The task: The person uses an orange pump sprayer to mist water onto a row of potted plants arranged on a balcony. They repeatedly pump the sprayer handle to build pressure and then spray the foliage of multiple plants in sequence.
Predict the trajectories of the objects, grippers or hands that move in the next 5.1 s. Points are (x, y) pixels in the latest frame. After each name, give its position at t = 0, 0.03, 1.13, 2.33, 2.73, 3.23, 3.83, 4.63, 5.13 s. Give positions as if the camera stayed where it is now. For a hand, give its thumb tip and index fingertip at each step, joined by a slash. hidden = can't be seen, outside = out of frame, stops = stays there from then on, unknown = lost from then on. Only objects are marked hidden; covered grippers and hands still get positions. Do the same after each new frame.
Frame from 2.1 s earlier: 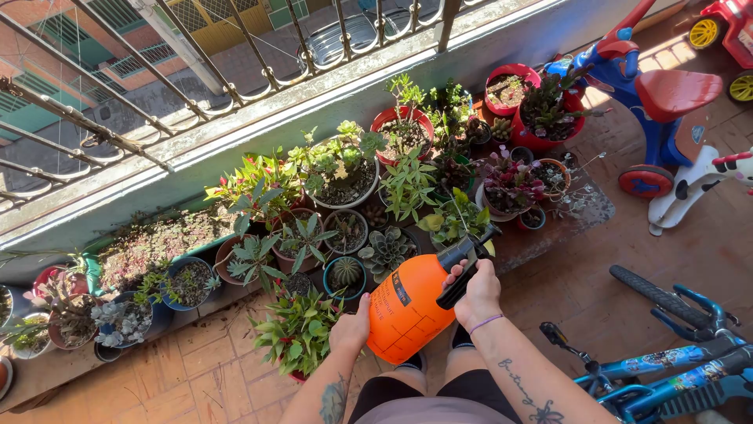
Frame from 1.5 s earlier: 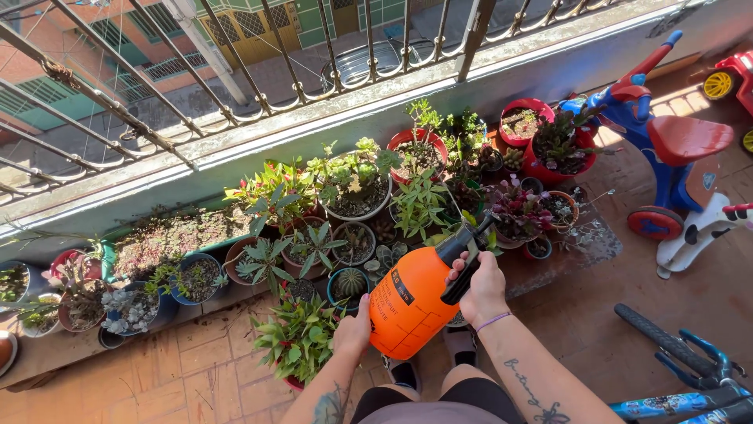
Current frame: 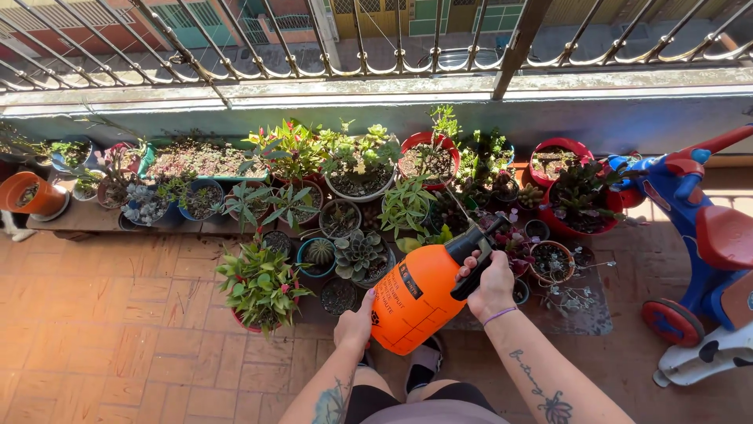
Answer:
orange pump sprayer: (421, 293) (422, 294) (432, 289) (413, 286) (399, 280) (362, 263) (342, 239) (339, 242) (340, 253)
left hand: (370, 287)/(367, 325) (371, 286)/(368, 325) (388, 281)/(371, 312) (368, 286)/(358, 319) (353, 283)/(348, 315) (317, 260)/(316, 292) (301, 229)/(300, 258) (301, 235)/(299, 264) (299, 244)/(286, 274)
right hand: (487, 256)/(477, 254) (489, 255)/(478, 253) (502, 247)/(486, 246) (473, 237)/(458, 238) (454, 230)/(439, 231) (420, 223)/(407, 223) (400, 213)/(388, 211) (398, 215)/(385, 212) (407, 222)/(393, 219)

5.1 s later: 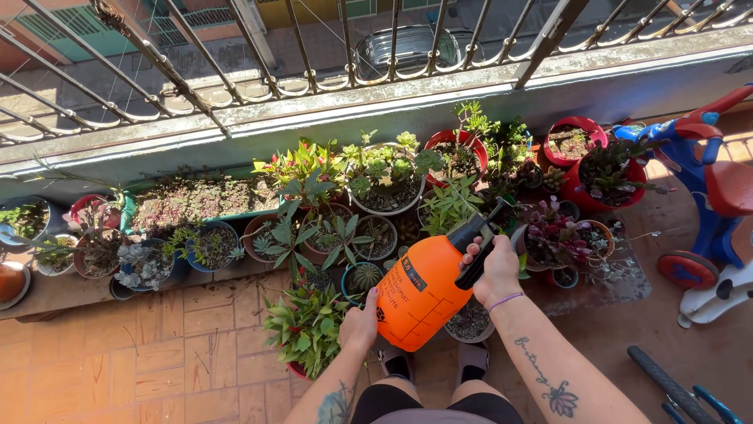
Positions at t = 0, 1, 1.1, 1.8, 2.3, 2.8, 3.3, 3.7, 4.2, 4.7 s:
orange pump sprayer: (426, 287) (543, 278) (552, 275) (568, 268) (566, 265) (566, 264) (572, 261) (561, 264) (558, 266) (543, 269)
left hand: (371, 286)/(365, 322) (498, 300)/(498, 328) (507, 297)/(508, 325) (531, 291)/(529, 320) (528, 289)/(524, 319) (528, 285)/(522, 318) (529, 280)/(523, 311) (517, 283)/(513, 316) (514, 287)/(514, 319) (501, 295)/(505, 324)
right hand: (493, 240)/(479, 240) (585, 202)/(572, 210) (595, 199)/(581, 208) (603, 186)/(590, 196) (595, 185)/(584, 194) (597, 184)/(585, 192) (609, 182)/(595, 190) (598, 188)/(584, 195) (595, 188)/(582, 196) (574, 187)/(563, 196)

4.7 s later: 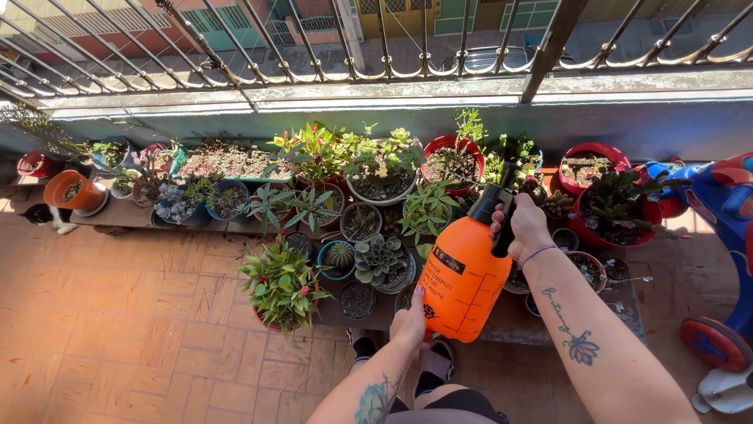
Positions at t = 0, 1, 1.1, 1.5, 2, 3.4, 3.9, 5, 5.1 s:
orange pump sprayer: (466, 272) (462, 268) (462, 266) (458, 273) (457, 273) (473, 293) (475, 284) (464, 285) (462, 284)
left hand: (417, 284)/(424, 318) (411, 280)/(416, 314) (410, 279)/(414, 312) (410, 285)/(415, 318) (409, 284)/(415, 318) (422, 296)/(421, 329) (432, 284)/(413, 315) (415, 288)/(412, 323) (412, 286)/(408, 320)
right hand: (516, 200)/(501, 206) (510, 197)/(495, 203) (509, 197)/(495, 202) (507, 201)/(492, 208) (506, 205)/(493, 208) (533, 227)/(519, 231) (540, 226)/(521, 228) (522, 224)/(506, 229) (519, 222)/(504, 228)

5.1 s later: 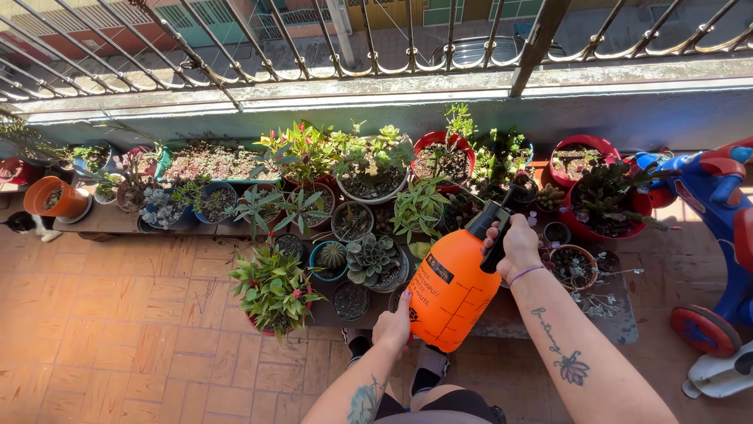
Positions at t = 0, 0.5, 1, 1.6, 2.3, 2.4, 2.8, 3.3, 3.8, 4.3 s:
orange pump sprayer: (455, 284) (454, 271) (457, 256) (456, 264) (450, 274) (448, 274) (446, 269) (439, 271) (405, 270) (363, 254)
left hand: (405, 289)/(402, 322) (413, 270)/(395, 303) (413, 252)/(396, 284) (415, 260)/(399, 295) (405, 274)/(390, 308) (406, 274)/(391, 309) (395, 273)/(395, 310) (388, 277)/(390, 312) (357, 275)/(363, 309) (320, 249)/(320, 280)
right hand: (511, 220)/(495, 226) (511, 215)/(495, 218) (518, 205)/(502, 207) (515, 211)/(499, 213) (505, 216)/(488, 218) (503, 214)/(486, 217) (500, 212)/(488, 215) (493, 212)/(477, 216) (456, 216)/(441, 220) (419, 217)/(405, 217)

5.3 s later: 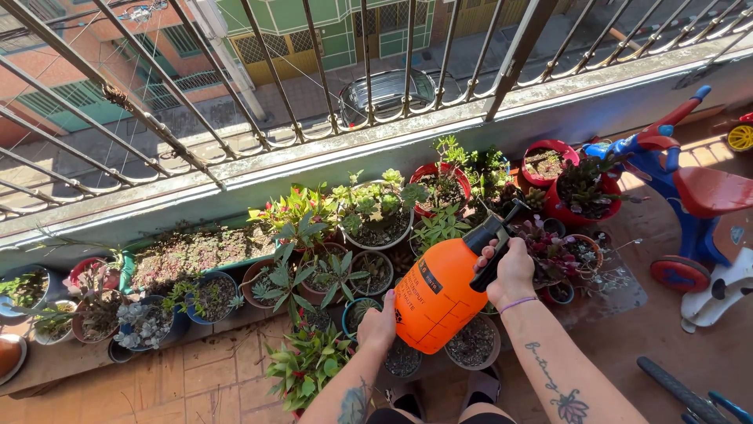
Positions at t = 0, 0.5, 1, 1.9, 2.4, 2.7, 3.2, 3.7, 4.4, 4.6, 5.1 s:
orange pump sprayer: (441, 289) (443, 277) (443, 265) (453, 262) (455, 268) (457, 267) (458, 281) (454, 282) (450, 276) (448, 285) (435, 305)
left hand: (389, 289)/(387, 324) (389, 278)/(386, 312) (390, 268)/(389, 303) (398, 264)/(395, 297) (402, 269)/(397, 302) (403, 269)/(397, 301) (403, 278)/(395, 313) (398, 281)/(392, 316) (393, 276)/(387, 311) (392, 285)/(385, 321) (382, 305)/(378, 341)
right hand: (506, 244)/(494, 243) (507, 228)/(496, 228) (509, 210)/(496, 213) (523, 205)/(506, 207) (529, 214)/(510, 215) (534, 215)/(514, 216) (532, 226)/(517, 230) (524, 227)/(510, 229) (521, 222)/(508, 224) (516, 233)/(502, 235) (498, 253)/(487, 254)

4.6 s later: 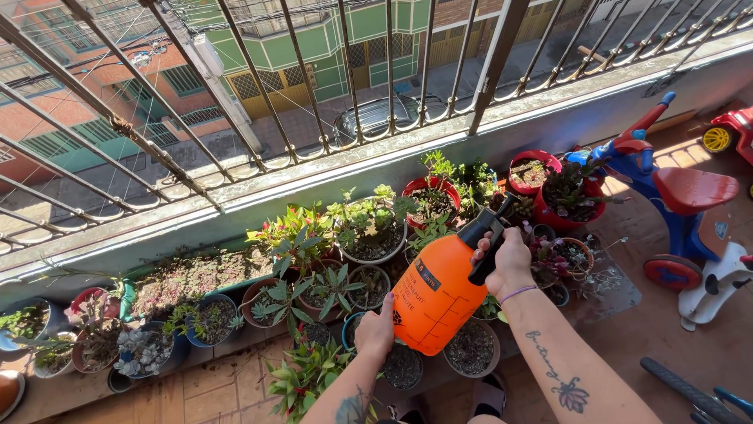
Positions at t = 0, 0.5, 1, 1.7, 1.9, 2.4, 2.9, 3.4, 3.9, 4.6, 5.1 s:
orange pump sprayer: (441, 287) (431, 308) (437, 304) (450, 297) (451, 301) (439, 326) (487, 361) outside outside outside outside
left hand: (388, 291)/(383, 327) (380, 311)/(378, 348) (385, 306)/(377, 341) (397, 295)/(391, 330) (397, 299)/(392, 334) (383, 332)/(390, 365) (487, 320)/(475, 314) (552, 341)/(525, 327) outside outside outside
right hand: (502, 233)/(489, 236) (487, 253)/(477, 255) (497, 252)/(486, 253) (520, 249)/(508, 248) (518, 253)/(506, 252) (512, 275)/(486, 295) (480, 363)/(484, 379) (489, 413)/outside outside outside outside

